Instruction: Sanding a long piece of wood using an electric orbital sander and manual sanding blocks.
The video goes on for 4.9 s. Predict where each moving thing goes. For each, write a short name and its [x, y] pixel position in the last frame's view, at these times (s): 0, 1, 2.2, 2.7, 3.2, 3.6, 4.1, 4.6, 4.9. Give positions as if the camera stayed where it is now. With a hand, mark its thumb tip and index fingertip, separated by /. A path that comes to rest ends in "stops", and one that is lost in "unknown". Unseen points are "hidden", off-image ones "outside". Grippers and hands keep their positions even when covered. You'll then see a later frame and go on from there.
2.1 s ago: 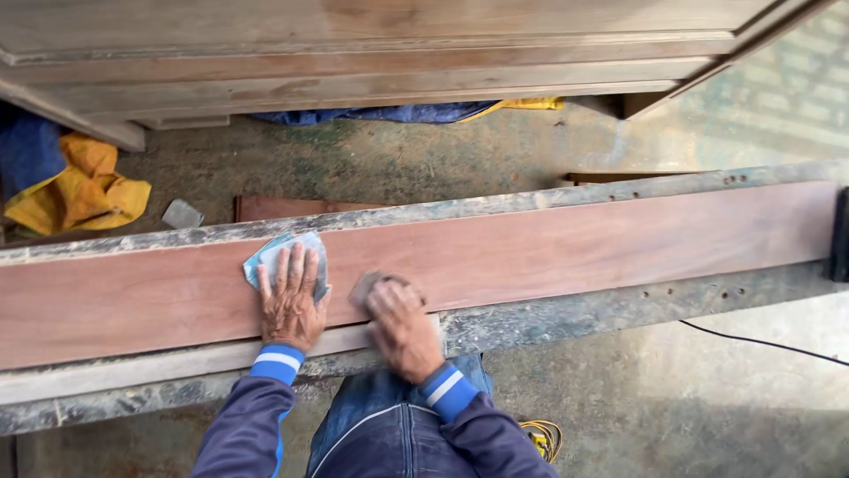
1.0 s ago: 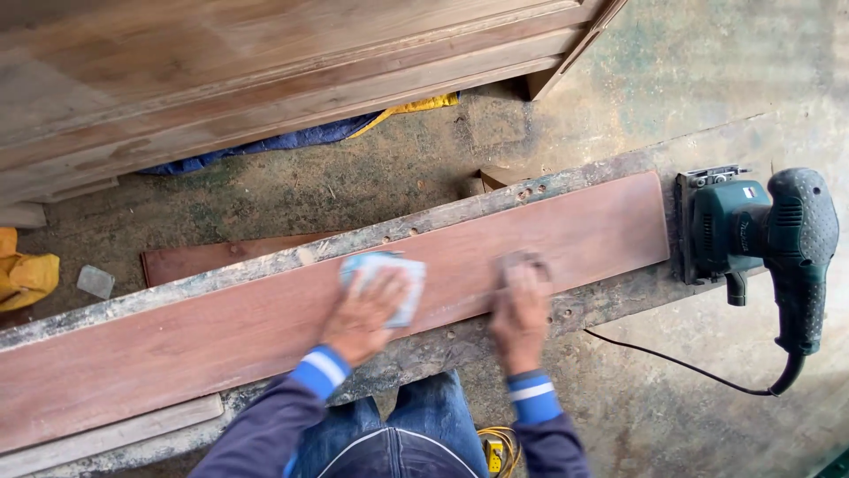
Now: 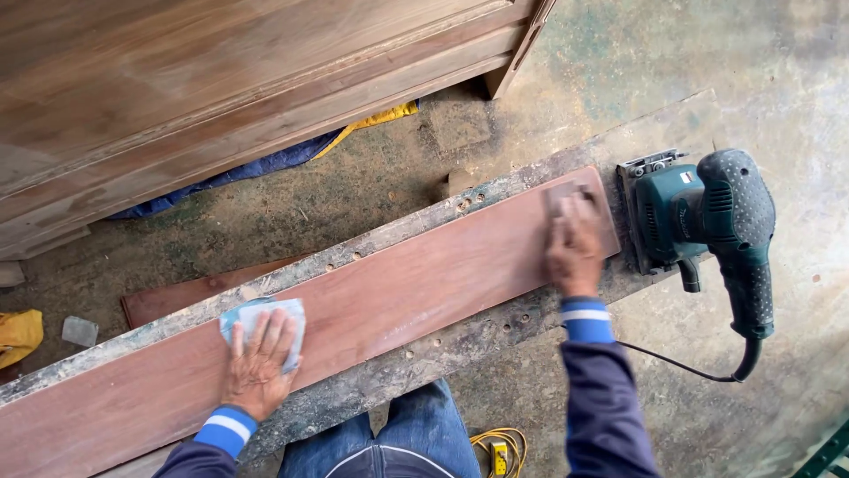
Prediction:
folded light blue sandpaper: [264, 331] [517, 284] outside outside outside outside outside outside outside
worn brown sanding pad: [572, 204] [597, 199] [160, 401] [111, 409] [121, 418] outside outside outside [67, 473]
left hand: [304, 358]/[299, 318] [504, 328]/[535, 286] [62, 403]/outside outside outside outside outside outside outside
right hand: [548, 226]/[552, 206] [582, 217]/[589, 197] [181, 427]/[148, 410] [130, 431]/[100, 418] [133, 437]/[113, 419] outside outside outside outside

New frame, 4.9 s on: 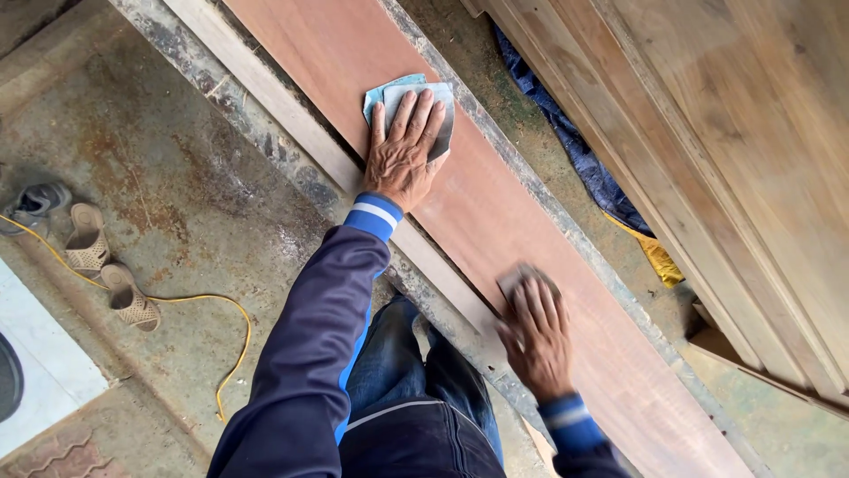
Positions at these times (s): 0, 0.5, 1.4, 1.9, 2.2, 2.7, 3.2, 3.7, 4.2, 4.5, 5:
folded light blue sandpaper: [410, 114] [403, 116] [544, 328] [495, 249] [544, 265] [578, 344] [428, 124] [317, 9] outside outside outside
worn brown sanding pad: [527, 288] [474, 230] [642, 365] [650, 379] [661, 400] [662, 405] [508, 296] [464, 234] [447, 225] [386, 135] [482, 168]
left hand: [444, 152]/[440, 100] [440, 150]/[432, 102] [538, 354]/[561, 315] [523, 281]/[530, 256] [561, 297]/[572, 266] [564, 360]/[595, 329] [457, 152]/[453, 105] [353, 52]/outside [350, 41]/outside [344, 40]/outside [342, 41]/outside
right hand: [495, 321]/[517, 284] [451, 281]/[465, 237] [606, 374]/[630, 356] [617, 394]/[642, 375] [632, 413]/[654, 396] [626, 420]/[651, 402] [481, 334]/[504, 298] [416, 251]/[453, 223] [401, 233]/[432, 211] [358, 167]/[384, 134] [444, 179]/[474, 155]

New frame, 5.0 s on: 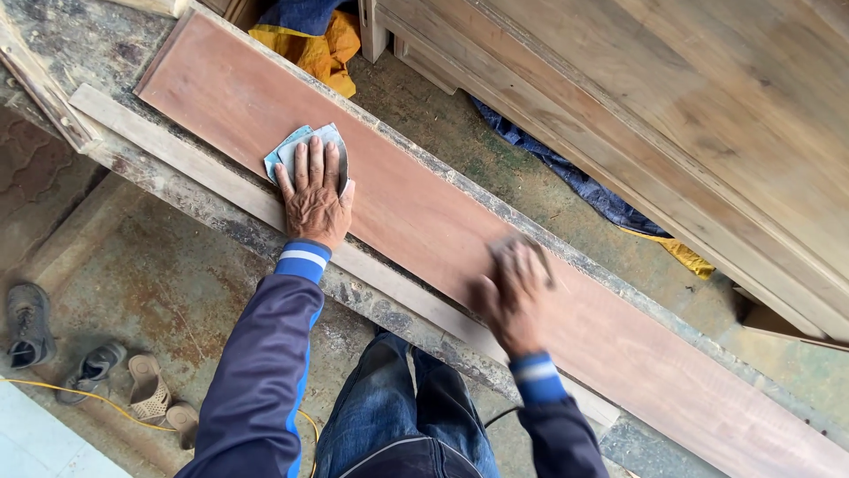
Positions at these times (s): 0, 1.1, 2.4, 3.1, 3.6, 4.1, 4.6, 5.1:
folded light blue sandpaper: [306, 159] [606, 336] [452, 221] [444, 229] [447, 226] [433, 230] [671, 365] [651, 327]
worn brown sanding pad: [519, 260] [700, 382] [616, 310] [630, 304] [552, 305] [615, 352] outside [810, 409]
left hand: [352, 183]/[330, 144] [587, 353]/[620, 328] [482, 248]/[474, 211] [475, 255]/[466, 217] [476, 251]/[465, 214] [462, 252]/[451, 216] [667, 405]/[696, 374] [655, 358]/[669, 325]
right hand: [486, 280]/[506, 249] [672, 384]/[687, 372] [596, 332]/[614, 307] [602, 315]/[623, 295] [534, 324]/[562, 300] [583, 364]/[617, 348] [825, 460]/[838, 454] [783, 415]/[808, 402]

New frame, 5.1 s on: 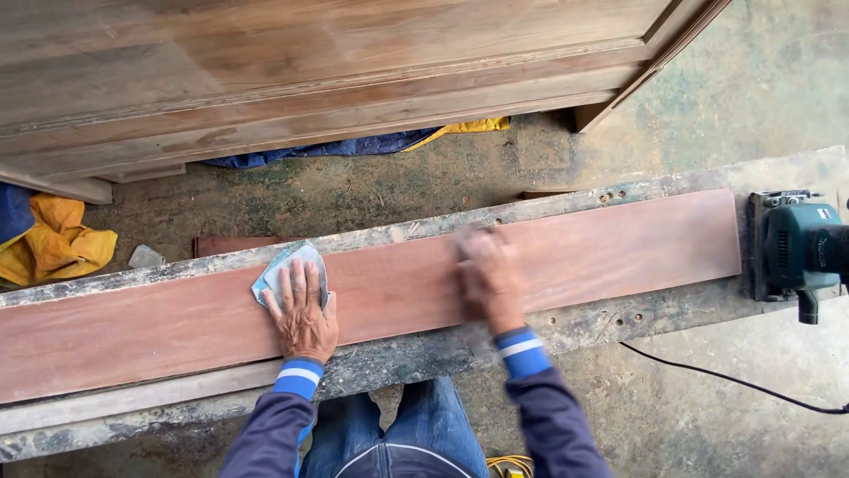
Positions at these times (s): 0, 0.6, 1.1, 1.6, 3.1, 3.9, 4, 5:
folded light blue sandpaper: [291, 276] [294, 272] [291, 269] [292, 268] [290, 270] [535, 268] [587, 251] [693, 204]
worn brown sanding pad: [480, 246] [647, 213] [578, 223] [596, 230] [598, 272] [698, 256] [699, 256] [700, 269]
left hand: [333, 296]/[309, 262] [334, 295]/[312, 260] [330, 295]/[310, 261] [329, 296]/[308, 262] [327, 291]/[303, 258] [532, 303]/[560, 270] [576, 288]/[609, 256] [675, 243]/[714, 212]
right hand: [468, 267]/[469, 241] [615, 223]/[629, 208] [558, 240]/[570, 217] [575, 243]/[592, 219] [552, 277]/[575, 265] [681, 265]/[693, 252] [678, 266]/[692, 252] [673, 280]/[693, 263]

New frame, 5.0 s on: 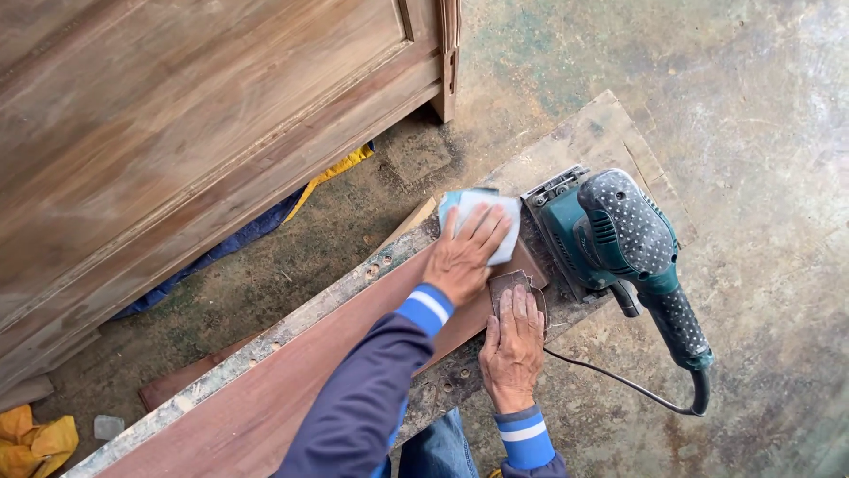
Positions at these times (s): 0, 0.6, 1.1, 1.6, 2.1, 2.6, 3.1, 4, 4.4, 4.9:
folded light blue sandpaper: [480, 226] [476, 228] [491, 257] [501, 273] [490, 301] [477, 236] [453, 245] [424, 263] [325, 332] [369, 345]
worn brown sanding pad: [515, 293] [516, 292] [541, 295] [550, 295] [558, 294] [533, 293] [522, 297] [508, 299] [505, 296] [488, 308]
left hand: [483, 274]/[502, 227] [480, 274]/[499, 228] [498, 303]/[515, 258] [496, 318]/[523, 275] [484, 344]/[515, 303] [479, 280]/[500, 237] [464, 286]/[480, 240] [444, 297]/[446, 254] [364, 359]/[348, 319] [396, 375]/[380, 333]
right hand: [493, 317]/[505, 291] [494, 319]/[507, 292] [513, 315]/[533, 290] [542, 317]/[553, 296] [551, 316]/[561, 295] [512, 321]/[523, 297] [506, 321]/[515, 296] [499, 325]/[503, 301] [500, 321]/[503, 297] [482, 323]/[484, 302]

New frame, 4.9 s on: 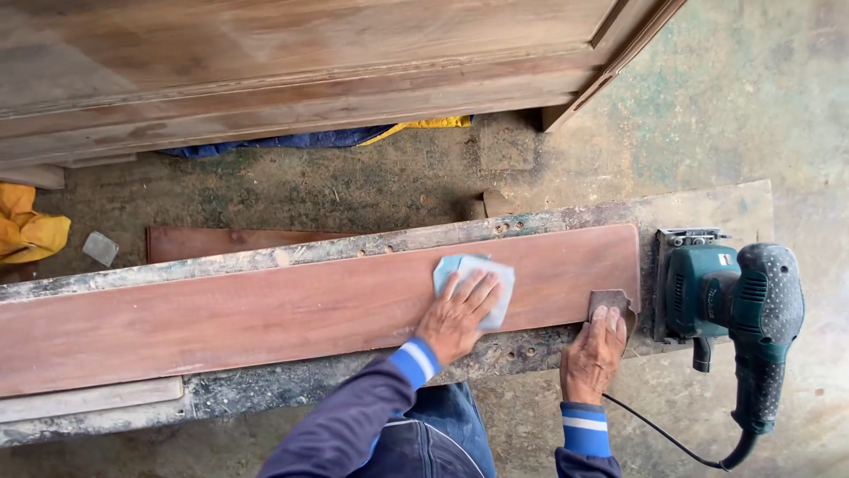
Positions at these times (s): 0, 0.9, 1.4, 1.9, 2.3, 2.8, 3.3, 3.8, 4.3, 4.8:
folded light blue sandpaper: [474, 291] [445, 313] [433, 313] [502, 303] [454, 296] [536, 276] [614, 263] [605, 295] [406, 311] [254, 298]
worn brown sanding pad: [610, 311] [552, 324] [552, 309] [615, 309] [638, 305] [643, 306] [664, 308] [660, 314] [486, 327] [461, 335]
left hand: [485, 329]/[493, 286] [433, 306]/[432, 294] [456, 354]/[446, 301] [526, 341]/[519, 289] [482, 334]/[480, 288] [551, 315]/[557, 269] [608, 309]/[631, 265] [592, 340]/[621, 298] [435, 337]/[411, 298] [300, 304]/[276, 286]
right hand: [585, 322]/[598, 304] [450, 318]/[459, 300] [514, 322]/[530, 299] [594, 321]/[608, 303] [618, 320]/[630, 302] [623, 322]/[635, 305] [648, 327]/[661, 309] [649, 331]/[658, 315] [482, 342]/[485, 319] [449, 347]/[455, 323]

